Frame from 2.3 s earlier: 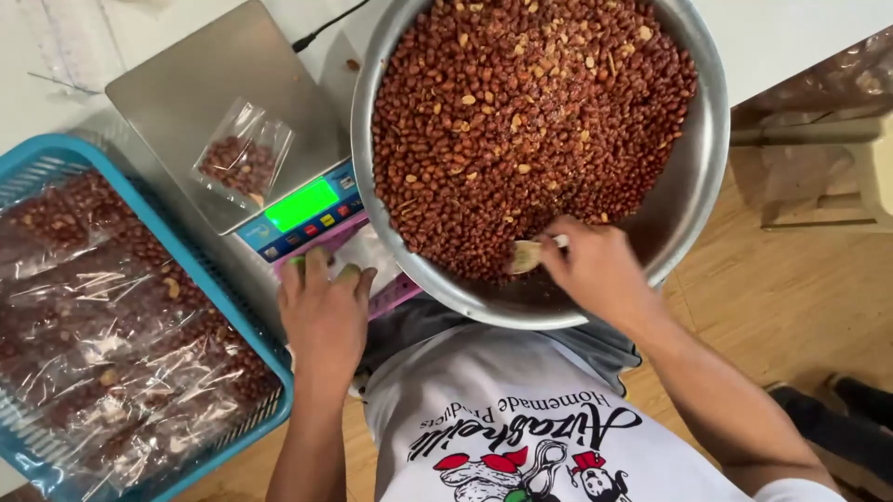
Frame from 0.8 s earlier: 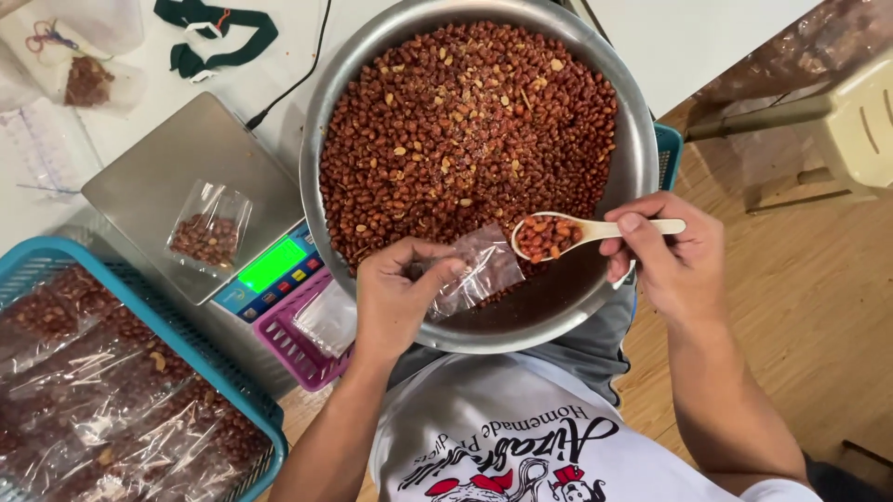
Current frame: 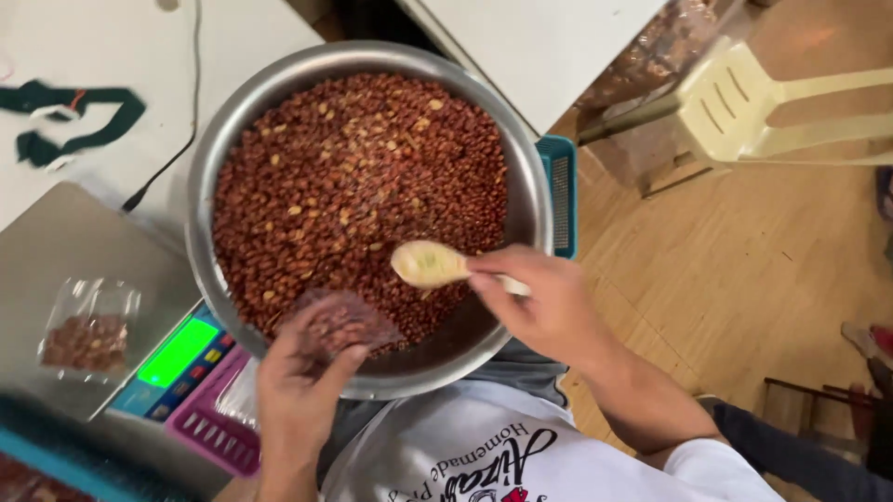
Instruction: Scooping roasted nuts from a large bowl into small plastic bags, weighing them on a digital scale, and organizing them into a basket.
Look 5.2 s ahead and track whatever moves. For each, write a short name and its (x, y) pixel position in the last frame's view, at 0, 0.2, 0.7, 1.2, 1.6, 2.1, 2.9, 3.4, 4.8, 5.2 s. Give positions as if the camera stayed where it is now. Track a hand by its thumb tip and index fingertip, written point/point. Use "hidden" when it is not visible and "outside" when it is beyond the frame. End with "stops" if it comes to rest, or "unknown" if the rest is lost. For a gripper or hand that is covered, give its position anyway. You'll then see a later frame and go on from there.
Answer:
cream plastic spoon: (455, 269) (408, 321) (459, 282) (468, 248) (452, 263) (399, 322) (432, 335) (431, 335) (385, 317) (418, 308)
small clear bag of nuts: (88, 335) (88, 335) (88, 335) (88, 335) (127, 316) (206, 347) (392, 337) (390, 339) (57, 350) (57, 350)
small clear bag of nuts: (339, 330) (282, 358) (359, 340) (360, 349) (233, 341) (83, 332) (83, 332) (83, 332) outside (222, 357)
left hand: (363, 348)/(336, 302) (310, 376)/(261, 334) (373, 362)/(351, 309) (357, 340)/(370, 319) (107, 278)/(95, 311) (244, 351)/(124, 333) (395, 324)/(398, 308) (384, 324)/(399, 325) outside (261, 373)/(172, 313)
right hand: (474, 281)/(468, 265) (415, 318)/(428, 319) (488, 267)/(480, 269) (513, 264)/(504, 253) (483, 267)/(478, 253) (421, 323)/(406, 307) (421, 339)/(396, 327) (420, 338)/(391, 320) (396, 307)/(404, 307) (433, 294)/(436, 300)

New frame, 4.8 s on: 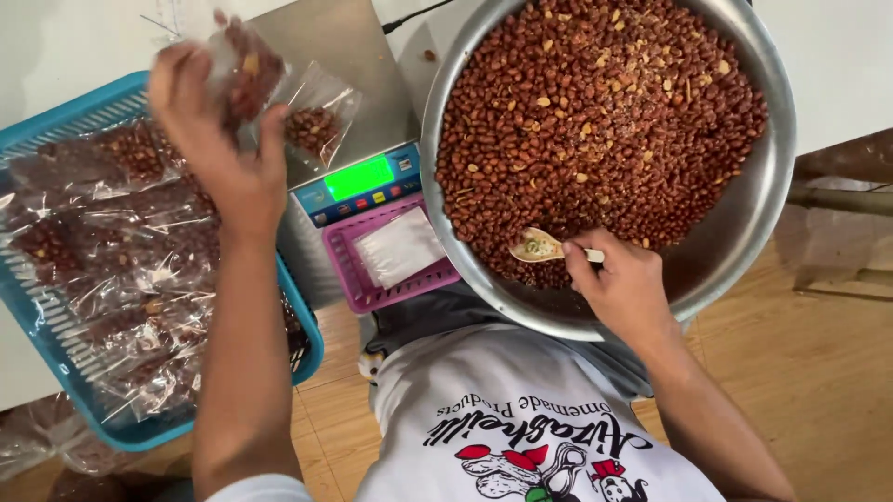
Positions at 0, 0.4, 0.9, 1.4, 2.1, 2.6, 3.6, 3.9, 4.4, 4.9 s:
cream plastic spoon: (553, 250) (595, 259) (646, 231) (681, 227) (642, 231) (623, 230) (585, 249) (622, 255) (643, 252) (625, 242)
small clear bag of nuts: (317, 121) (317, 121) (317, 121) (182, 162) outside hidden hidden hidden hidden hidden
small clear bag of nuts: (246, 72) (453, 199) (579, 245) (327, 123) (300, 124) stops
small clear bag of nuts: hidden hidden hidden hidden hidden hidden (408, 247) (528, 265) (524, 245) (571, 248)
left hand: (279, 102)/(189, 48) (476, 231)/(437, 138) (574, 279)/(587, 190) (349, 107)/(340, 139) outside/(6, 243) (259, 236)/(269, 233) (421, 259)/(424, 254) (503, 247)/(513, 241) (517, 238)/(510, 225) (560, 262)/(564, 225)
right hand: (569, 247)/(575, 251) (620, 255)/(618, 262) (674, 280)/(673, 270) (726, 251)/(720, 240) (683, 239)/(678, 233) (654, 238)/(656, 231) (617, 243)/(605, 243) (660, 249)/(645, 249) (688, 246)/(670, 248) (661, 280)/(649, 268)

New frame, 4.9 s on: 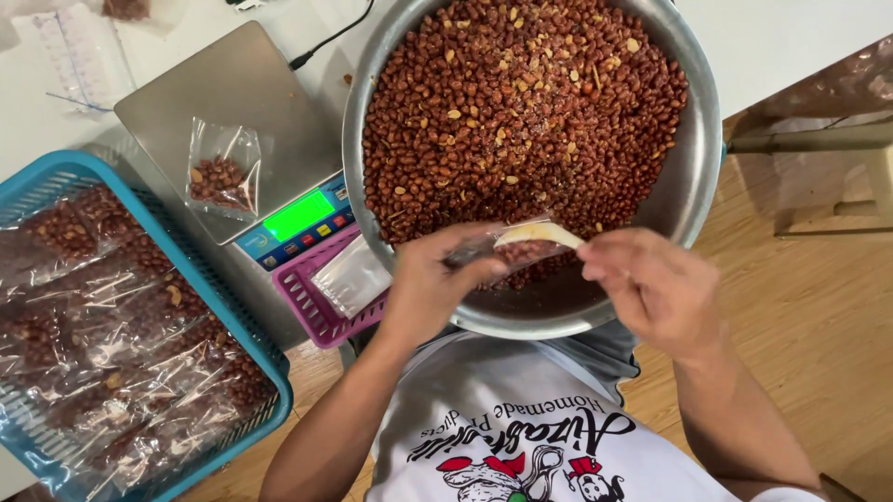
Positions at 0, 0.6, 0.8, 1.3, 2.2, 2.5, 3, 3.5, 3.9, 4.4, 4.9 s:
cream plastic spoon: (558, 236) (610, 211) (587, 223) (549, 242) (492, 262) (520, 253) (596, 203) (558, 215) (551, 234) (515, 259) (537, 252)
small clear bag of nuts: (223, 173) (223, 173) (235, 170) (76, 207) (381, 250) (419, 251) (471, 254) outside hidden hidden hidden
small clear bag of nuts: (513, 248) (330, 207) (303, 199) (232, 179) stops
left hand: (501, 266)/(500, 228) (336, 205)/(352, 214) (212, 126)/(225, 144) (114, 219)/(40, 182) (403, 276)/(344, 196) (436, 282)/(404, 209) (479, 271)/(480, 223) outside (284, 283)/(290, 285) (376, 272)/(354, 273) (347, 301)/(330, 329)
right hand: (599, 268)/(585, 258) (650, 225)/(647, 213) (622, 226)/(618, 218) (572, 239)/(568, 234) (514, 256)/(514, 271) (549, 248)/(543, 253) (642, 245)/(642, 232) (592, 217)/(592, 208) (579, 233)/(576, 223) (513, 253)/(516, 256) (571, 243)/(559, 242)

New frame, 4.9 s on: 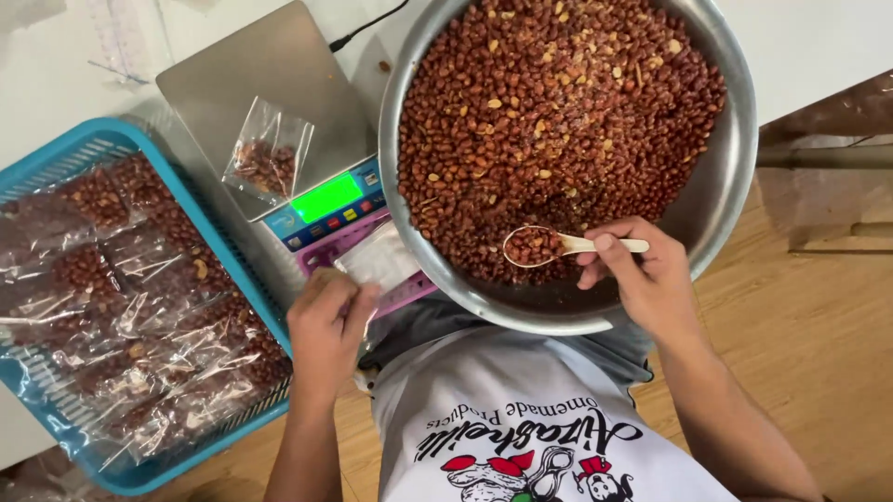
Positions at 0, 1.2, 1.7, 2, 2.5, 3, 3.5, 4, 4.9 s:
cream plastic spoon: (565, 245) (626, 243) (678, 210) (655, 209) (539, 249) (534, 246) (621, 228) (631, 215) (640, 212)
small clear bag of nuts: (268, 155) (268, 155) (268, 155) (250, 141) (213, 111) (301, 160) (510, 227) (514, 237) (272, 136)
small clear bag of nuts: (360, 286) (557, 250) (550, 248) (297, 163) (273, 157) (273, 157) (273, 157) (273, 157) (289, 165)
left hand: (374, 282)/(355, 309) (541, 268)/(538, 237) (563, 279)/(567, 228) (320, 144)/(308, 142) (246, 108)/(207, 79) (330, 200)/(244, 132) (511, 260)/(507, 189) (521, 267)/(517, 199) (292, 121)/(275, 144)
right hand: (602, 237)/(588, 237) (655, 256)/(647, 242) (730, 254)/(721, 241) (696, 240)/(693, 222) (551, 245)/(560, 253) (554, 241)/(555, 250) (654, 228)/(651, 228) (666, 211)/(660, 210) (677, 218)/(679, 211)

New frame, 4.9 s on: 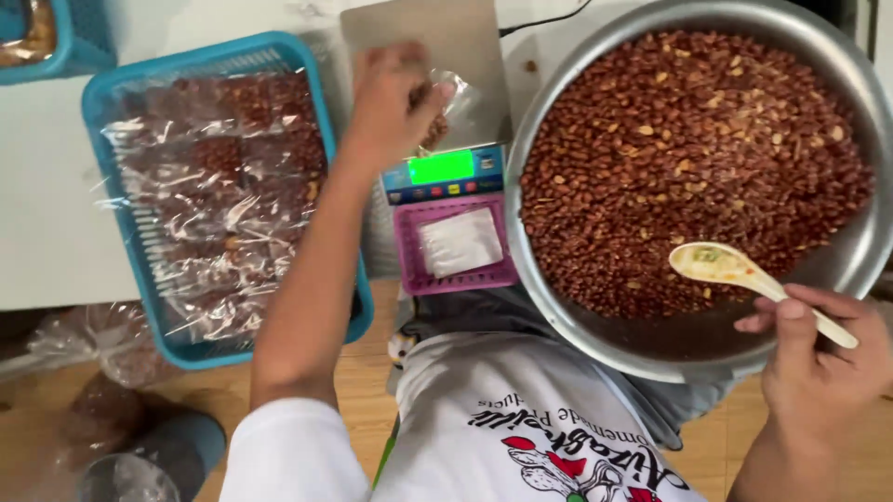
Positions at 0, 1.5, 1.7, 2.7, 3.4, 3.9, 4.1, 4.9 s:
cream plastic spoon: (754, 279) (669, 282) (651, 301) (692, 298) (761, 299) (740, 288) (800, 282) (632, 284)
small clear bag of nuts: (430, 95) (424, 102) (424, 102) (424, 102) (424, 102) (424, 102) (424, 102) (427, 66)
small clear bag of nuts: hidden hidden hidden (609, 263) (641, 274) (659, 279) (645, 260) (427, 110)
left hand: (452, 88)/(425, 103) (475, 250)/(455, 245) (471, 257)/(464, 256) (587, 252)/(590, 252) (620, 275)/(618, 254) (656, 308)/(655, 284) (647, 286)/(655, 248) (439, 105)/(410, 50)
right hand: (795, 296)/(795, 291) (702, 285)/(699, 287) (665, 297)/(678, 298) (737, 303)/(721, 301) (813, 311)/(798, 308) (767, 350)/(765, 339) (830, 336)/(837, 314) (649, 286)/(655, 292)

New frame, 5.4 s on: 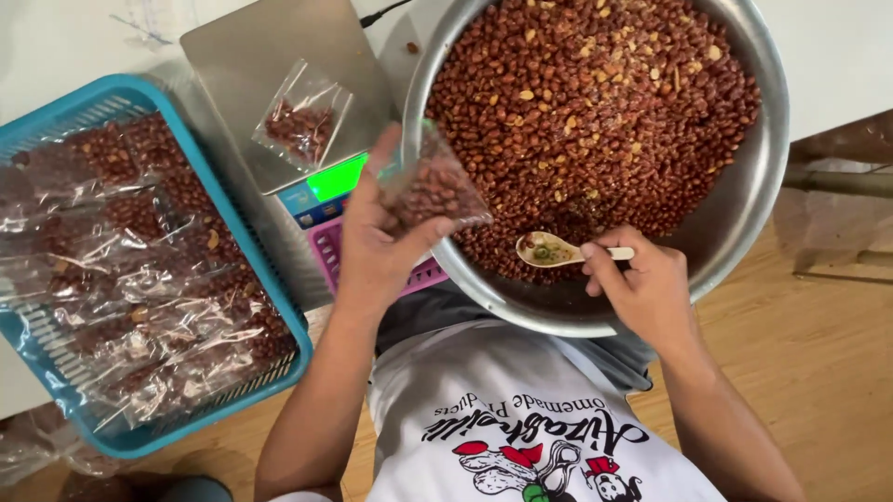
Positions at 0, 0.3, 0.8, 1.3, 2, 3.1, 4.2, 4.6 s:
cream plastic spoon: (569, 252) (612, 249) (650, 212) (644, 228) (536, 243) (691, 208) (593, 229) (595, 231)
small clear bag of nuts: (434, 188) (514, 215) (549, 233) (304, 89) (284, 122) (284, 122) (90, 217) hidden
small clear bag of nuts: (301, 121) (301, 121) (301, 121) (311, 129) (316, 173) (449, 225) (288, 122) (288, 122)
left hand: (453, 222)/(398, 131) (520, 248)/(511, 167) (561, 265)/(562, 195) (317, 77)/(308, 95) (340, 193)/(225, 104) (440, 218)/(453, 217) (144, 206)/(116, 199) (360, 230)/(356, 234)
right hand: (588, 249)/(591, 256) (642, 241)/(639, 256) (691, 264)/(691, 243) (677, 243)/(677, 233) (553, 244)/(558, 243) (734, 244)/(737, 226) (623, 235)/(622, 225) (620, 234)/(623, 228)

